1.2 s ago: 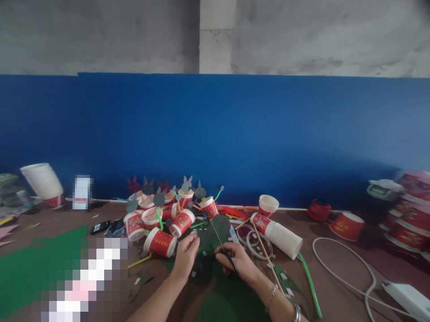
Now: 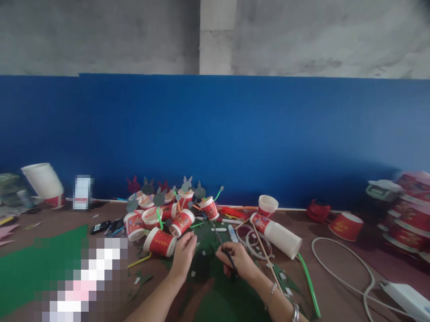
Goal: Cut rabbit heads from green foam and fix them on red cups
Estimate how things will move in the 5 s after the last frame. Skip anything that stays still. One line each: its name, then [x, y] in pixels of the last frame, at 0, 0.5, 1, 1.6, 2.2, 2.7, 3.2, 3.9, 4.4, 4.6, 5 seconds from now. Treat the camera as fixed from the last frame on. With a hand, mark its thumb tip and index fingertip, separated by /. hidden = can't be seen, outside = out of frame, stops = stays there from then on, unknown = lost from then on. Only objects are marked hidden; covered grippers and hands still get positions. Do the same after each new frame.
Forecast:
black-handled scissors: [224, 249] [217, 254] [218, 254] [218, 255] [223, 247] [225, 244] [217, 253] stops
dark green foam piece: [204, 241] [205, 240] [205, 239] [205, 240] [208, 247] [213, 251] [209, 245] [209, 244] [209, 242] stops
left hand: [199, 234]/[193, 244] [202, 236]/[196, 246] [203, 237]/[198, 246] [203, 236]/[196, 246] [210, 243]/[204, 252] [214, 243]/[210, 248] [208, 240]/[203, 250] stops
right hand: [213, 253]/[218, 259] [208, 262]/[210, 267] [209, 260]/[212, 267] [208, 262]/[214, 267] [213, 249]/[215, 253] [215, 243]/[218, 251] [205, 255]/[207, 261] [204, 257]/[208, 261] [206, 255]/[210, 262] stops

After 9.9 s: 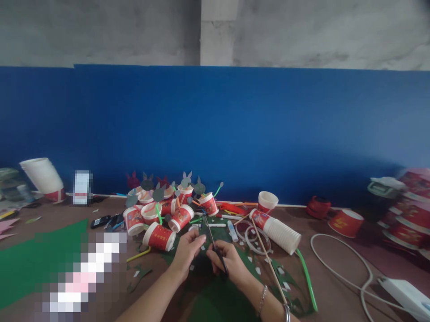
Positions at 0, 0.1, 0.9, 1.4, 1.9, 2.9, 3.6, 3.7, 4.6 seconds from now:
right hand: [205, 250]/[209, 257] [206, 250]/[209, 257] [205, 252]/[208, 258] [205, 252]/[209, 259] [206, 252]/[208, 258] [206, 252]/[208, 260] [205, 254]/[207, 245] stops

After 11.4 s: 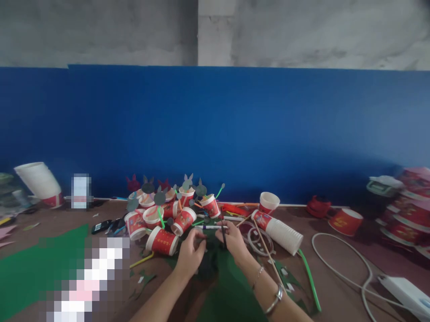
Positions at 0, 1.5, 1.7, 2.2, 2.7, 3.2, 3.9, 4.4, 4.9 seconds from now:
black-handled scissors: [224, 235] [215, 248] stops
left hand: [205, 243]/[204, 239] [210, 238]/[204, 246] [210, 239]/[204, 247] [210, 240]/[203, 248] [210, 239]/[206, 246] [211, 240]/[206, 247] [209, 236]/[205, 247] [206, 235]/[203, 246] [205, 234]/[201, 245]
right hand: [216, 233]/[215, 227] [204, 254]/[207, 255] stops

